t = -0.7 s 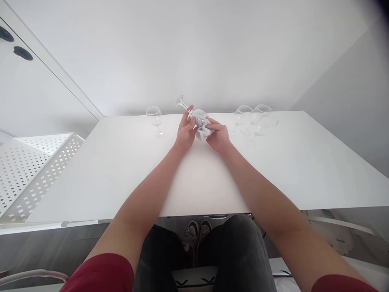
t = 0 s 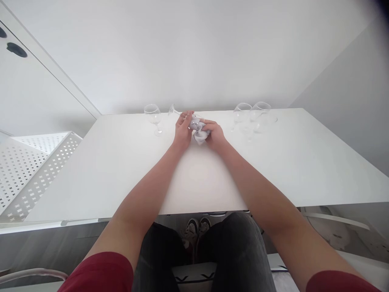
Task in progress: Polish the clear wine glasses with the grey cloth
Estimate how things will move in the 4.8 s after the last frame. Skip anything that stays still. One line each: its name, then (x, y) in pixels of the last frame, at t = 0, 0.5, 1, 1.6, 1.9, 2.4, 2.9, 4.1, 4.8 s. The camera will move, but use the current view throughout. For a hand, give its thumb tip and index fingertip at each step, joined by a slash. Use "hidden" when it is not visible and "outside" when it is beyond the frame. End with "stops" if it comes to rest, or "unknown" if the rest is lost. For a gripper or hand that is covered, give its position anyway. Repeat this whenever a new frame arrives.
grey cloth: (199, 131) (201, 124) (210, 121) (212, 114) (216, 115) (215, 109) (212, 112) (209, 116) (206, 114)
clear wine glass: (188, 119) (191, 116) (198, 115) (202, 118) (196, 113) (201, 116) (200, 114) (193, 112) (202, 119)
left hand: (189, 110)/(192, 111) (192, 112)/(190, 110) (188, 108)/(191, 104) (198, 113)/(202, 110) (194, 110)/(191, 101) (201, 113)/(200, 113) (196, 111)/(200, 109) (188, 107)/(194, 107) (207, 117)/(204, 121)
right hand: (202, 128)/(197, 124) (203, 119)/(200, 116) (209, 113)/(208, 115) (216, 113)/(214, 104) (219, 111)/(217, 101) (216, 110)/(212, 111) (212, 110)/(214, 107) (215, 112)/(217, 106) (211, 111)/(209, 112)

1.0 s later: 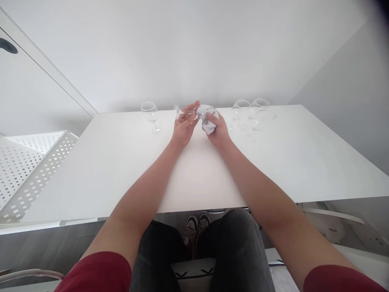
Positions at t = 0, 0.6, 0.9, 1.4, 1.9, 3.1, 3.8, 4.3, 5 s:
grey cloth: (208, 118) (210, 111) (214, 113) (213, 106) (210, 110) (207, 114) (204, 111) (206, 117) (203, 121)
clear wine glass: (196, 113) (199, 115) (194, 111) (199, 114) (198, 111) (191, 109) (200, 116) (203, 117) (201, 113)
left hand: (186, 106)/(189, 101) (195, 111)/(200, 108) (191, 107)/(188, 99) (198, 111)/(198, 111) (194, 108)/(198, 106) (186, 105)/(192, 105) (205, 114)/(202, 118) (208, 121)/(201, 126) (198, 110)/(195, 124)
right hand: (207, 111)/(206, 113) (214, 110)/(212, 101) (217, 109)/(215, 98) (214, 108)/(210, 108) (210, 108)/(212, 104) (213, 110)/(215, 104) (209, 109)/(207, 109) (214, 106)/(212, 106) (205, 114)/(201, 107)

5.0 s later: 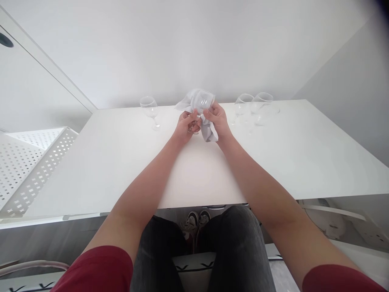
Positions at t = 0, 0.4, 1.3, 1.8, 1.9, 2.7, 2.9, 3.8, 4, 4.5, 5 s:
grey cloth: (204, 116) (206, 116) (217, 103) (228, 115) (221, 113) (211, 110) (213, 110) (199, 109) (197, 116) (192, 123) (192, 123)
clear wine glass: (201, 108) (201, 109) (204, 109) (206, 113) (205, 112) (205, 114) (204, 115) (197, 109) (191, 112) (184, 112) (184, 111)
left hand: (198, 104)/(196, 119) (197, 105)/(195, 113) (201, 105)/(200, 115) (207, 113)/(203, 118) (206, 112)/(202, 118) (210, 122)/(202, 122) (208, 118)/(199, 126) (198, 109)/(194, 111) (187, 105)/(195, 107) (183, 101)/(192, 107) (178, 101)/(190, 108)
right hand: (205, 108)/(202, 101) (216, 100)/(209, 100) (217, 100)/(217, 97) (223, 101)/(213, 103) (220, 103)/(210, 100) (222, 96)/(207, 103) (221, 102)/(207, 108) (199, 105)/(195, 109) (195, 111)/(196, 118) (188, 117)/(189, 126) (187, 118)/(187, 125)

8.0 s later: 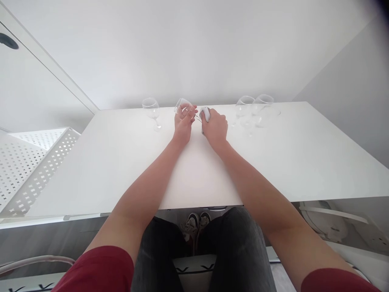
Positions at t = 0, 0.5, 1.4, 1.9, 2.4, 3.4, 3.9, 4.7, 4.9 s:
grey cloth: (205, 116) (196, 132) (218, 142) (233, 144) (233, 145) (217, 141) (189, 143) (193, 146) (192, 140)
clear wine glass: (187, 111) (191, 115) (224, 120) (239, 121) (240, 122) (244, 118) (244, 118) hidden hidden
clear wine glass: (152, 111) (152, 111) (152, 111) (152, 111) (152, 111) (152, 111) (158, 138) (172, 140) (170, 138)
left hand: (192, 106)/(189, 106) (200, 111)/(193, 104) (202, 113)/(197, 103) (202, 112)/(198, 110) (195, 108)/(197, 118) (139, 113)/(151, 112) (164, 138)/(164, 132) (179, 142)/(176, 134) (177, 140)/(173, 133)
right hand: (204, 113)/(205, 118) (196, 132)/(193, 133) (220, 145)/(215, 140) (234, 145)/(231, 138) (235, 144)/(233, 140) (227, 142)/(219, 141) (207, 131)/(197, 136) (207, 135)/(203, 141) (202, 138)/(200, 143)

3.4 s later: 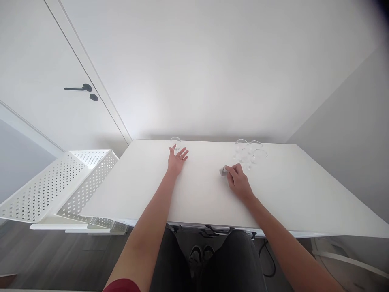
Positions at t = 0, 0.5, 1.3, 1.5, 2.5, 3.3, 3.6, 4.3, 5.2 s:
grey cloth: (224, 171) (203, 171) (206, 174) (206, 170) (202, 176) (204, 178) (213, 174) (216, 177) (216, 172)
clear wine glass: (176, 145) (182, 166) (191, 168) (190, 167) (193, 167) (195, 167) (203, 170) (208, 178) (209, 172)
left hand: (169, 147)/(176, 145) (188, 167)/(186, 162) (197, 170)/(195, 164) (195, 169)/(192, 163) (198, 170)/(197, 163) (198, 170)/(193, 163) (201, 177)/(196, 179) (204, 185)/(207, 180) (204, 181)/(200, 187)
right hand: (231, 173)/(225, 171) (217, 164)/(209, 167) (216, 167)/(214, 171) (213, 169)/(211, 172) (201, 181)/(203, 159) (209, 172)/(204, 160) (215, 170)/(214, 159) (219, 168)/(213, 166) (224, 162)/(206, 167)

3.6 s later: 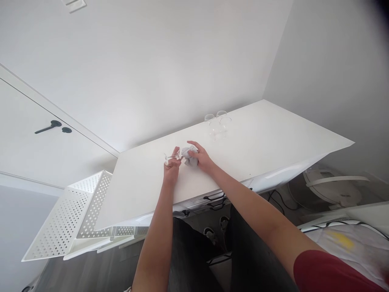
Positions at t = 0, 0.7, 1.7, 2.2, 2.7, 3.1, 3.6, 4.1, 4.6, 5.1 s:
grey cloth: (190, 155) (192, 157) (191, 153) (192, 155) (188, 155) (187, 158) (187, 157) (185, 156) (186, 167) (187, 167)
clear wine glass: (181, 156) (188, 160) (187, 155) (189, 159) (184, 156) (185, 155) (183, 155) (182, 153) (176, 157) (174, 157)
left hand: (180, 162)/(178, 165) (186, 168)/(189, 163) (184, 164)/(184, 171) (188, 167)/(187, 175) (182, 163)/(183, 169) (187, 163)/(187, 167) (186, 162)/(188, 168) (184, 159)/(182, 159) (173, 158)/(178, 150) (172, 159)/(174, 149)
right hand: (188, 152)/(188, 143) (191, 148)/(187, 149) (194, 142)/(182, 152) (190, 155)/(189, 156) (188, 148)/(181, 154) (183, 156)/(184, 148) (188, 149)/(182, 153) (182, 157)/(182, 148) (183, 159)/(182, 163) (180, 161)/(181, 165)

